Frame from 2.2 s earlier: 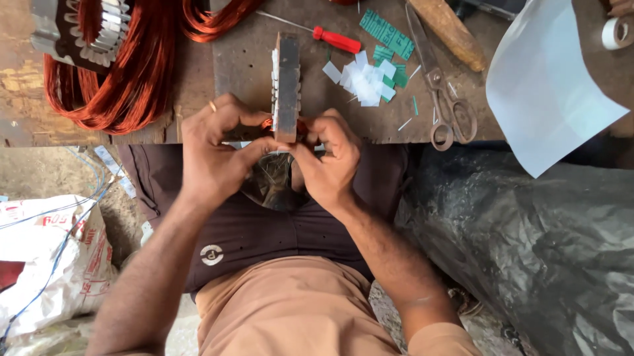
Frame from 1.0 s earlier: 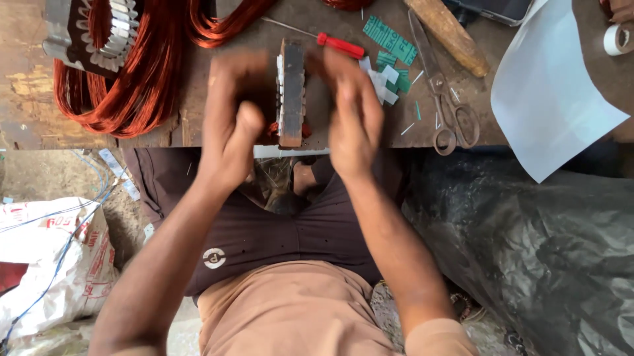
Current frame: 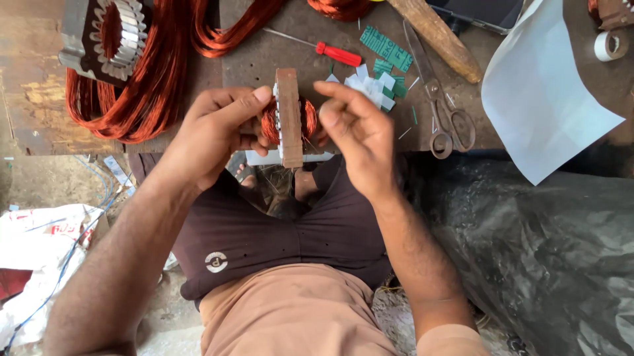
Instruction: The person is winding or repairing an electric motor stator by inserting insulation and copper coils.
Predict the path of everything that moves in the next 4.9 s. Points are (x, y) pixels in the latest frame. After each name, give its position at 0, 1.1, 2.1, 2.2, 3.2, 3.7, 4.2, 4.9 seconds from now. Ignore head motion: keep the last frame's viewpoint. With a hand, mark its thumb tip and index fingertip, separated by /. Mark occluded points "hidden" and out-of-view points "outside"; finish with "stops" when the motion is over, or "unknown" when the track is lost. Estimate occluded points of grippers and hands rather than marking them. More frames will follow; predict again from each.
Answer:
rusty stator core with white slot liners: (288, 118) (289, 115) (264, 96) (267, 107) (268, 123) (268, 123) (267, 127) (270, 134)
small copper wire coil: hidden hidden hidden hidden hidden hidden (359, 14) (332, 30)
bundle of copper wire coils: (339, 9) (339, 9) (339, 9) (339, 9) (319, 9) (316, 12) (313, 15) (339, 18)
left hand: (260, 91)/(269, 121) (246, 86)/(250, 105) (249, 106)/(227, 95) (254, 116)/(235, 104) (271, 137)/(253, 114) (272, 139)/(252, 113) (266, 165)/(239, 104) outside/(319, 6)
right hand: (325, 115)/(318, 89) (298, 172)/(316, 166) (330, 128)/(332, 125) (328, 129)/(330, 127) (322, 57)/(327, 45) unknown

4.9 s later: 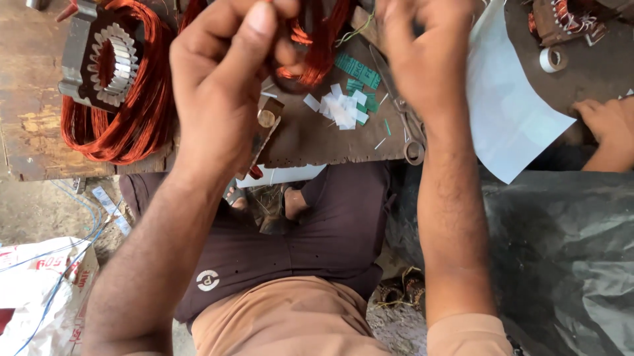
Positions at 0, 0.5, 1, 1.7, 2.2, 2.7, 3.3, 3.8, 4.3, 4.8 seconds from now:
small copper wire coil: (307, 49) (298, 55) (291, 46) (342, 62) (333, 165) (336, 234) (308, 235) (322, 180) (316, 155) (331, 150)
left hand: (271, 18)/(293, 29) (231, 4)/(256, 13) outside/(231, 11) (266, 45)/(292, 46) (285, 174)/(305, 160) (244, 222)/(251, 230) (254, 202)/(255, 224) (259, 154)/(268, 180) (279, 124)/(285, 156) (271, 137)/(273, 138)
right hand: (367, 20)/(363, 3) (370, 25)/(363, 13) (379, 31)/(381, 20) (439, 51)/outside (383, 178)/(377, 166) (424, 244)/(420, 240) (394, 238)/(390, 239) (401, 196)/(389, 200) (318, 185)/(323, 163) (325, 178)/(329, 168)

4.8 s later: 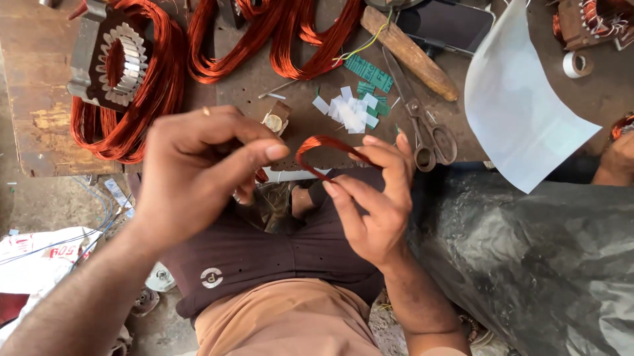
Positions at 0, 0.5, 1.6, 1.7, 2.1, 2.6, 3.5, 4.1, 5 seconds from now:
rusty stator core with white slot liners: (271, 123) (271, 123) (265, 142) stops
small copper wire coil: (337, 159) (369, 189) (286, 143) (285, 141) (279, 150) (279, 156) (282, 161) (288, 160) (288, 160)
left hand: (274, 146)/(276, 147) (219, 94)/(221, 104) (246, 138)/(242, 139) (248, 142)/(245, 143) (247, 142)/(246, 123) (244, 137)/(251, 123) (246, 135)/(250, 122) (229, 141)/(217, 112) (337, 234)/(341, 217)
right hand: (329, 188)/(334, 177) (351, 200)/(357, 196) (276, 166)/(278, 156) (276, 165)/(278, 156) (292, 158)/(288, 146) (289, 155)/(289, 144) (311, 159)/(306, 149) (393, 136)/(396, 116) (397, 168)/(402, 157)

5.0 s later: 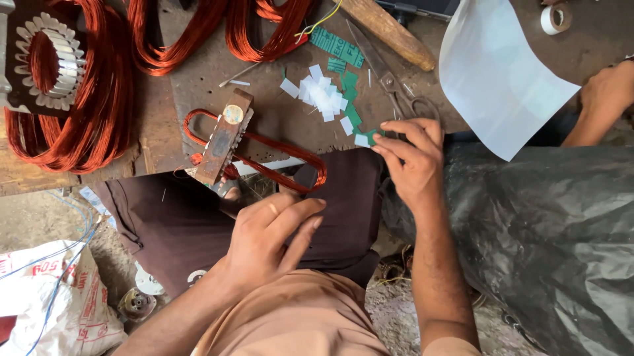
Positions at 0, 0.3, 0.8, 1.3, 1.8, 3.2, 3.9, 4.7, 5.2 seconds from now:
small green insulation piece: (375, 135) (377, 136) (351, 156) (321, 181) (310, 213) hidden hidden hidden hidden
small green insulation piece: hidden hidden hidden (360, 113) (360, 113) (360, 113) (363, 133) (288, 214) (274, 223)
left hand: (316, 221)/(317, 204) (332, 213)/(334, 199) (334, 217)/(336, 201) (315, 196)/(312, 168) (296, 222)/(297, 209) (211, 125)/(212, 111) (198, 114)/(203, 111) (276, 217)/(275, 206) (255, 227)/(252, 223)
right hand: (375, 145)/(378, 134) (387, 134)/(386, 129) (360, 140)/(361, 144) (336, 180)/(342, 167) (312, 217)/(316, 201) (265, 152)/(251, 129) (362, 145)/(368, 132) (290, 219)/(292, 203) (286, 222)/(288, 205)

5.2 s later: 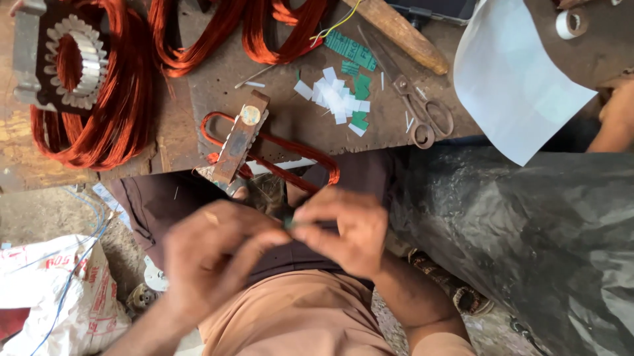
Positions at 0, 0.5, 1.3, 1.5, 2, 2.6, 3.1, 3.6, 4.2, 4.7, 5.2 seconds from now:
rusty stator core with white slot liners: (241, 137) (241, 138) (244, 136) (244, 137) (242, 137) (243, 140) (247, 113) stops
small copper wire coil: (272, 154) (272, 154) (272, 154) (272, 154) (272, 154) (303, 171) (310, 169) (327, 186) (331, 169) (303, 169) (310, 137)
small green insulation piece: (289, 224) (257, 155) hidden hidden hidden hidden hidden hidden hidden hidden hidden
left hand: (270, 227)/(267, 224) (205, 156)/(219, 136) (208, 157)/(223, 138) (210, 156)/(223, 136) (213, 126)/(216, 109) (228, 133)/(230, 117) (225, 99)/(228, 98) (387, 176)/(374, 169) (394, 138)/(375, 132) (384, 128)/(359, 120) (352, 76)/(337, 69)
right hand: (300, 223)/(302, 206) (260, 162)/(265, 152) (265, 163)/(262, 151) (268, 168)/(257, 150) (346, 177)/(345, 167) (367, 190)/(362, 187) (371, 190)/(374, 182) (381, 184)/(388, 178) (313, 184)/(291, 172) (334, 179)/(317, 168) (320, 129)/(307, 120)

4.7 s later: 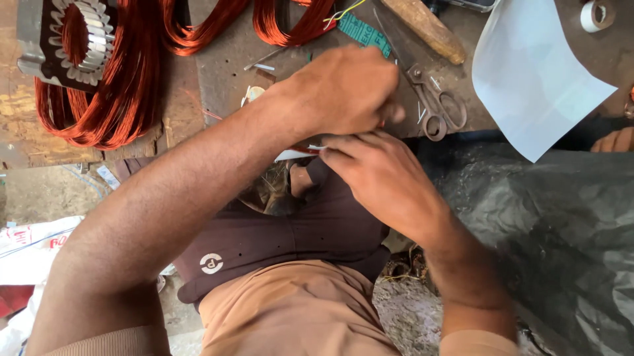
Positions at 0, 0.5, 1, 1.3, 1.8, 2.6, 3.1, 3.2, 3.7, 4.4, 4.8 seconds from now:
rusty stator core with white slot liners: (256, 91) (256, 91) (256, 91) (256, 91) (254, 121) stops
small copper wire coil: (317, 146) (325, 116) (320, 111) (303, 110) (304, 106) (303, 83) (304, 81) (303, 80) (298, 78) (270, 76) (262, 78)
left hand: (394, 117)/(370, 108) (365, 64)/(349, 56) (388, 59)/(355, 55) outside/(284, 3) (237, 134)/(257, 121) (236, 128)/(250, 119) (238, 130)/(249, 120) (236, 129)/(244, 122) (236, 123)/(217, 128) (241, 121)/(244, 107) (246, 120)/(249, 100)
right hand: (341, 166)/(325, 155) (330, 115)/(317, 106) (315, 127)/(313, 106) (281, 148)/(280, 136) (278, 147)/(275, 135) (275, 144)/(273, 134) (273, 143)/(274, 136) (274, 142)/(275, 134) (273, 149)/(272, 136) (274, 148)/(275, 138) (278, 143)/(275, 144)

